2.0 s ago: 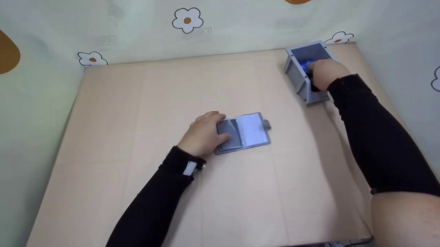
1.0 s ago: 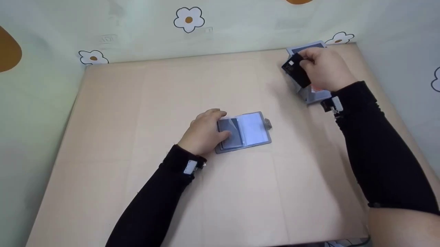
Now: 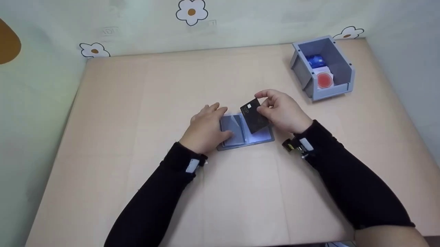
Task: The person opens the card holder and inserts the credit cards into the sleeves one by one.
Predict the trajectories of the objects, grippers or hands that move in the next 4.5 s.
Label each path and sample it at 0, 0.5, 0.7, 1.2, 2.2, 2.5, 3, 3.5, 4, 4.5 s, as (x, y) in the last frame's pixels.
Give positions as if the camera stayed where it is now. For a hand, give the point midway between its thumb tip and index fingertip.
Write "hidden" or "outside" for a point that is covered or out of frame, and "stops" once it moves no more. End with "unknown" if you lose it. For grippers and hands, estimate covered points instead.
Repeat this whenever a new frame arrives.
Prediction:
black chip card: (254, 116) (252, 120) (252, 121) (250, 123) stops
right hand: (254, 105) (252, 110) (251, 111) (250, 113) (250, 115) (251, 116) stops

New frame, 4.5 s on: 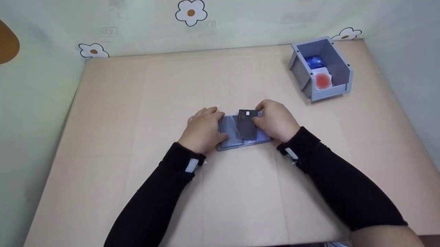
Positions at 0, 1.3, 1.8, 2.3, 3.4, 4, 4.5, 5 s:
black chip card: (247, 125) (241, 128) (238, 128) (232, 129) (227, 131) (228, 128) stops
right hand: (253, 116) (244, 120) (243, 121) (237, 132) (231, 129) (239, 119) (318, 63) (316, 76)

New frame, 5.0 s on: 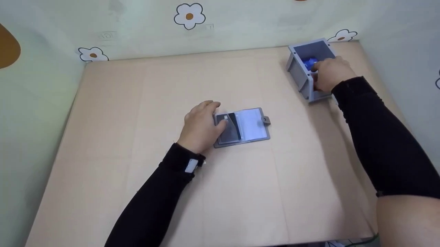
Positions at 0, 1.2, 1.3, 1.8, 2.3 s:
right hand: (313, 77) (313, 75) (315, 75) (318, 72) (321, 69)

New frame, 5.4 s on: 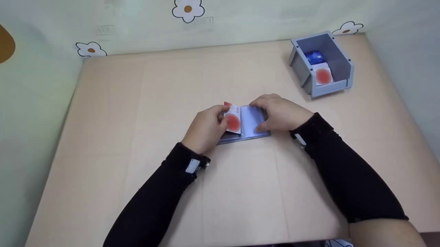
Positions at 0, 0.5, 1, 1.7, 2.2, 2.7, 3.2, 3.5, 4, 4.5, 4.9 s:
white card with red circles: (232, 119) (234, 121) (232, 120) (243, 121) (246, 120) (249, 120) stops
left hand: (225, 116) (228, 117) (227, 115) (236, 118) (239, 124) (241, 124) (242, 125) (242, 125) (232, 114) (227, 110) (227, 110)
right hand: (250, 121) (250, 121) (250, 121) (251, 120) (251, 119) (253, 112) (250, 113) (249, 114) (247, 122) (248, 123) (250, 125)

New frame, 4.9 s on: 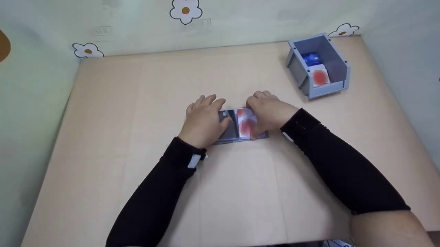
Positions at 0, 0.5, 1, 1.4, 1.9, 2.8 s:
white card with red circles: (248, 123) (251, 124) (251, 124) (252, 125) (241, 122) (236, 124)
left hand: (225, 112) (225, 113) (228, 123) (229, 125) (230, 125) (232, 123)
right hand: (248, 126) (249, 123) (245, 115) (244, 113) (240, 106) (242, 105)

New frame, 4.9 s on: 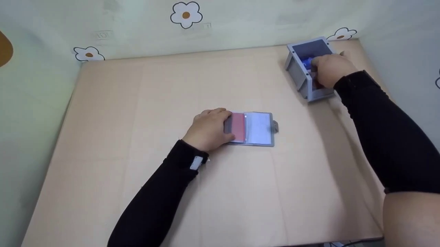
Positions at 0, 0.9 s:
white card with red circles: (316, 80) (291, 73)
right hand: (315, 74) (290, 66)

